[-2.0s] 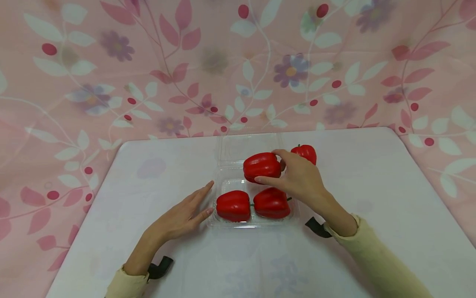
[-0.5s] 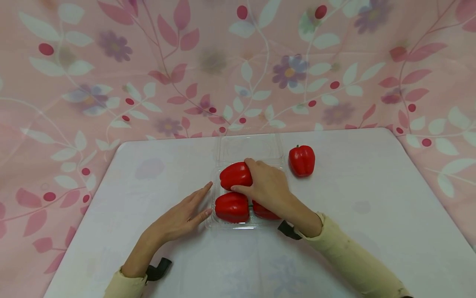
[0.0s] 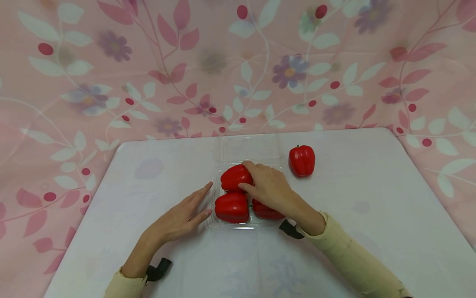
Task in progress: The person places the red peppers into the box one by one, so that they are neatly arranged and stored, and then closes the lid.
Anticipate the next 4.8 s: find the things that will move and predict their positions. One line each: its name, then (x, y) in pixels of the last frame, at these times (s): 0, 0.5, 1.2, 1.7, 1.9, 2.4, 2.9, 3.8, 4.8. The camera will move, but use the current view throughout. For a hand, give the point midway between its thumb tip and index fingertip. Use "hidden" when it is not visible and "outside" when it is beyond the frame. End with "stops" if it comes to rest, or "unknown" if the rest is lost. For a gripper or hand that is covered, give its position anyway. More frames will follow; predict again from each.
right hand: (240, 179) (242, 185) (243, 187) (250, 182) (255, 177) (264, 170) (274, 166) (289, 159) (301, 157)

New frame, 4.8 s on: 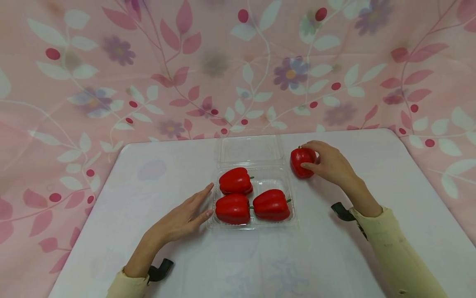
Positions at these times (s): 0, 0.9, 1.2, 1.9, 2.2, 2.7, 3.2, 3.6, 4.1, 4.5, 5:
red bell pepper: (303, 162) (304, 163) (304, 162) (304, 164) (304, 164) (304, 165) (308, 158) (305, 157) (292, 159) (283, 162) (274, 166)
right hand: (302, 158) (304, 158) (305, 159) (306, 162) (306, 163) (307, 164) (311, 158) (309, 155) (296, 157) (287, 160) (277, 166)

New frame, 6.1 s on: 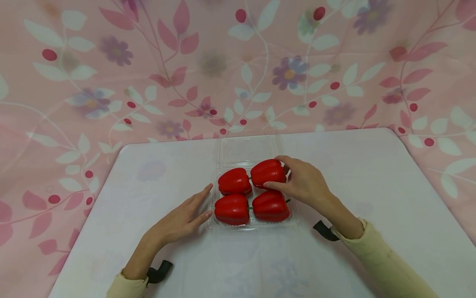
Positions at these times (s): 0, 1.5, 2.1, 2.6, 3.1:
left hand: (210, 202) (209, 201) (203, 187) (205, 164) (209, 155)
right hand: (270, 173) (268, 179) (281, 163) (284, 155) (283, 149)

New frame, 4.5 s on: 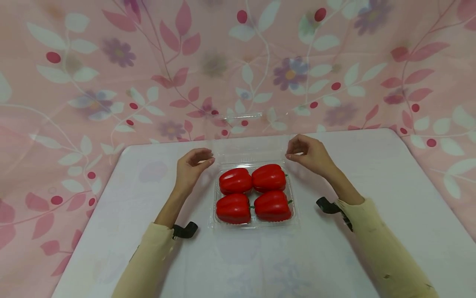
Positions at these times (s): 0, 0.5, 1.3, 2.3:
clear plastic box with hinged lid: (252, 179) (253, 189) (253, 193) (253, 195)
left hand: (209, 156) (207, 171) (207, 200) (211, 212)
right hand: (287, 154) (293, 168) (295, 192) (293, 204)

